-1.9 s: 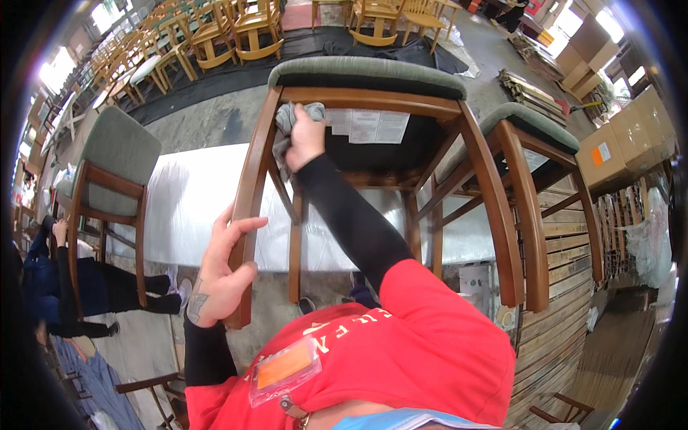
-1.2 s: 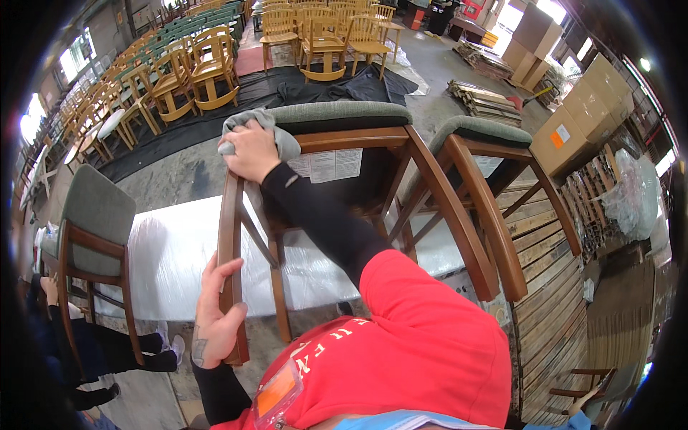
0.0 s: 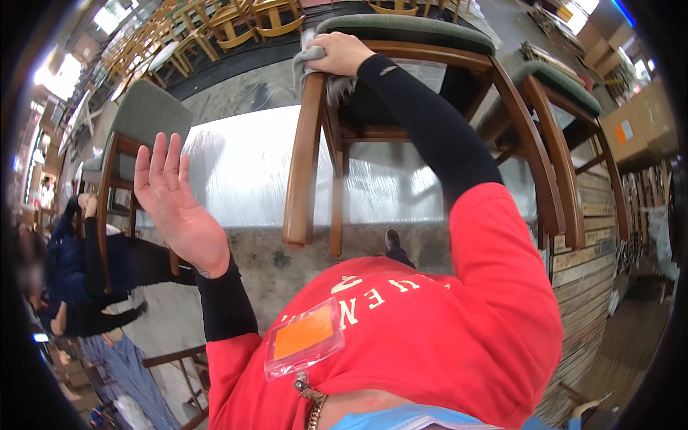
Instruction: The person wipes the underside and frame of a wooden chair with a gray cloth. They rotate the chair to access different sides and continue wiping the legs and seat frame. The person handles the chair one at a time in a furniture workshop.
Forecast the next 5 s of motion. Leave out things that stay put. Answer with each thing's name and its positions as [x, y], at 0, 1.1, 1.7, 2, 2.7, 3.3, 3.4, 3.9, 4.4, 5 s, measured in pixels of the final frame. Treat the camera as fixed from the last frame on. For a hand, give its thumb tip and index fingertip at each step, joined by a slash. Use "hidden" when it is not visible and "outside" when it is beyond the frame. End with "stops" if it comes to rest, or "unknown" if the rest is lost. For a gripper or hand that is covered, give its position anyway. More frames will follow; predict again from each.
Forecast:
gray cloth: [317, 67] [443, 53] [531, 197] [494, 129] [371, 77] [394, 55] [382, 58] [382, 69] [413, 109] [412, 179]
left hand: [152, 188]/[143, 149] [297, 179]/[306, 137] [292, 178]/[318, 145] [293, 185]/[319, 151] [287, 204]/[296, 161] [293, 195]/[301, 160] [286, 206]/[291, 172] [290, 197]/[293, 163] [292, 204]/[292, 167] [282, 181]/[300, 131]
right hand: [304, 68]/[308, 53] [447, 43]/[454, 40] [534, 203]/[543, 174] [494, 87]/[495, 73] [321, 161]/[320, 152] [328, 148]/[326, 141] [326, 155]/[322, 147] [353, 162]/[344, 150] [410, 146]/[416, 131] [343, 192]/[349, 173]

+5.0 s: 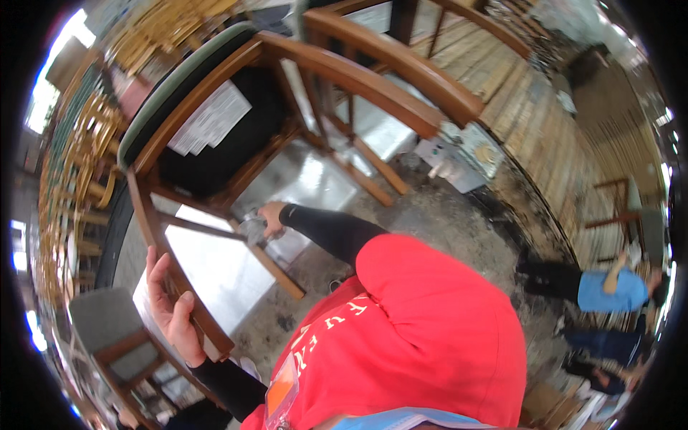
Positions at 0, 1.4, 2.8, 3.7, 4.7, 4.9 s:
gray cloth: [253, 228] [278, 216] stops
wooden chair with green upholstery: [365, 21] [387, 27] [376, 47] [522, 32] [535, 44] [535, 44]
left hand: [187, 303]/[166, 256] [453, 84]/[461, 91] [315, 95]/[320, 97] outside [460, 139]/[457, 143] [434, 228]/[438, 242]
right hand: [265, 238]/[258, 218] [461, 74]/[449, 74] [401, 9]/[399, 16] [551, 32]/[542, 30] [531, 122]/[527, 120] [486, 171]/[485, 171]

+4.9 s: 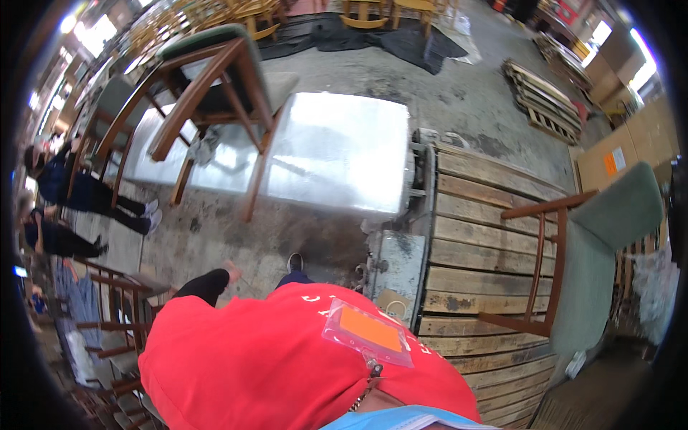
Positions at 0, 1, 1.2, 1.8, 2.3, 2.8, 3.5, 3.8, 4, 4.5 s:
gray cloth: [202, 148] [202, 148] [202, 148] [202, 148] [202, 148] [202, 148] [284, 192] [279, 197] [283, 266] [256, 224]
wooden chair with green upholstery: [210, 86] [210, 86] [212, 85] [225, 89] [313, 79] [332, 78] [319, 78] [339, 82] [328, 79] [324, 75]
left hand: [254, 270]/[247, 280] [120, 158]/[123, 159] [126, 136]/[124, 135] [140, 156]/[143, 149] [196, 144]/[199, 135] [226, 143]/[228, 134] [217, 151]/[223, 132] [222, 140]/[229, 122] [217, 141]/[220, 126] [217, 125]/[234, 132]
right hand: [386, 322]/[387, 322] [231, 97]/[232, 109] [216, 89]/[215, 102] [257, 89]/[260, 96] [405, 111]/[392, 109] [451, 133]/[423, 119] [288, 202]/[283, 193] [276, 200]/[278, 196] [278, 259]/[282, 266] [276, 198]/[267, 207]

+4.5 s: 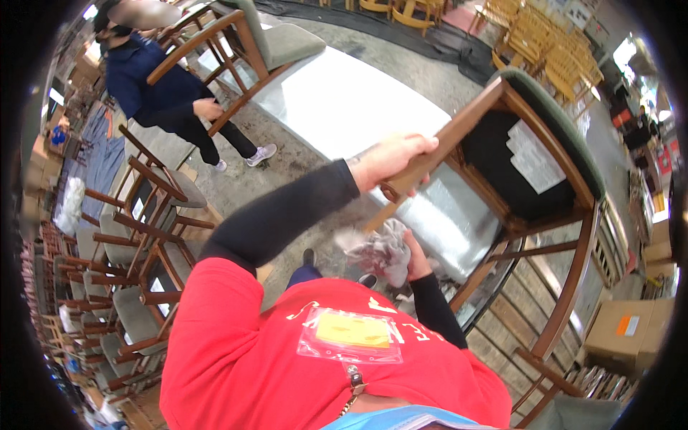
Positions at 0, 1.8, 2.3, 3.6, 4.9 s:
gray cloth: [378, 250] [307, 109] [275, 71] [433, 91] [414, 52]
wooden chair with green upholstery: [521, 161] [517, 147] stops
wooden chair with green upholstery: [237, 38] [237, 38] [262, 36] [378, 54] [346, 26]
left hand: [426, 144]/[427, 158] [176, 65]/[174, 64] [173, 63]/[174, 59] [253, 49]/[260, 44] [236, 60]/[231, 61]
right hand: [401, 228]/[382, 226] [319, 78]/[297, 84] [263, 33]/[258, 38] [481, 94]/[466, 80] [446, 73]/[475, 77]

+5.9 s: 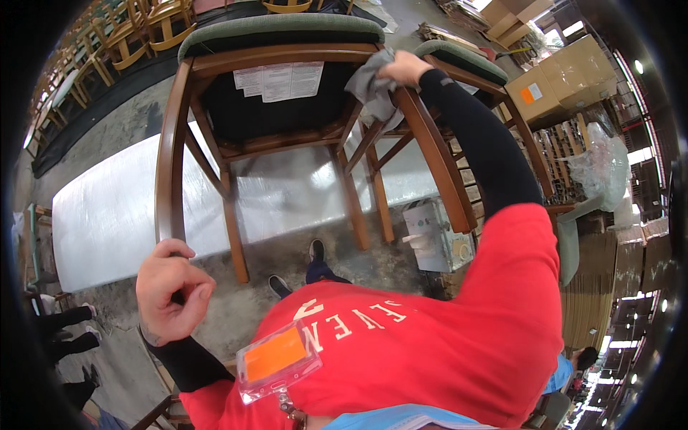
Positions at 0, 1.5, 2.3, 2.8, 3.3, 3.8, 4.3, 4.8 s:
gray cloth: [371, 84] [181, 156] [200, 83] [196, 122] [224, 187] [180, 165] [307, 177] [360, 131]
left hand: [201, 286]/[203, 290] [96, 332]/[85, 297] [166, 225]/[127, 176] [184, 240]/[156, 187] [208, 246]/[165, 184] [208, 257]/[163, 211] [201, 246]/[170, 195] [192, 253]/[165, 208]
right hand: [373, 76]/[388, 72] [188, 130]/[154, 122] [199, 80]/[175, 72] [185, 153]/[197, 112] [225, 186]/[228, 163] [186, 165]/[192, 141] [320, 170]/[336, 161] [362, 121]/[374, 112]

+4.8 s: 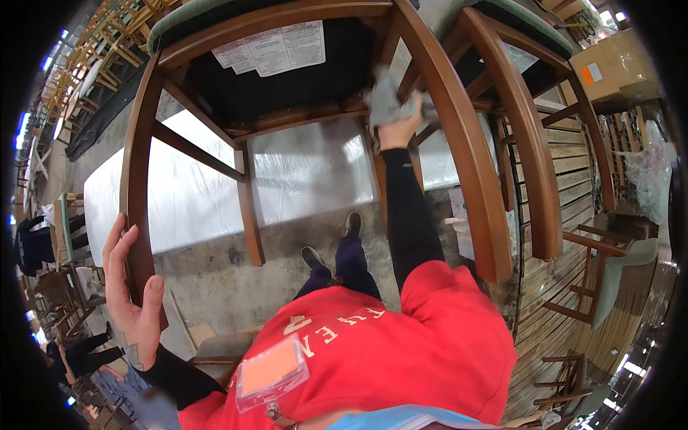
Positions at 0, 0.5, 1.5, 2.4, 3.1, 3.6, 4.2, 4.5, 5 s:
gray cloth: [389, 102] [382, 74] hidden [367, 123] [390, 87] [374, 110] [290, 29] [303, 39] [200, 50]
left hand: [158, 278]/[135, 230] [152, 270]/[132, 226] [168, 265]/[144, 218] [166, 288]/[145, 232] [167, 244]/[150, 179] [164, 254]/[148, 188] [170, 246]/[147, 182] [172, 248]/[149, 186] [172, 248]/[151, 189]
right hand: [391, 91]/[407, 79] [402, 75]/[419, 55] [396, 295]/[401, 286] [369, 120]/[385, 122] [365, 59]/[358, 84] [354, 101]/[363, 96] [227, 46]/[236, 21] [306, 19]/[313, 4] [207, 70]/[180, 51]

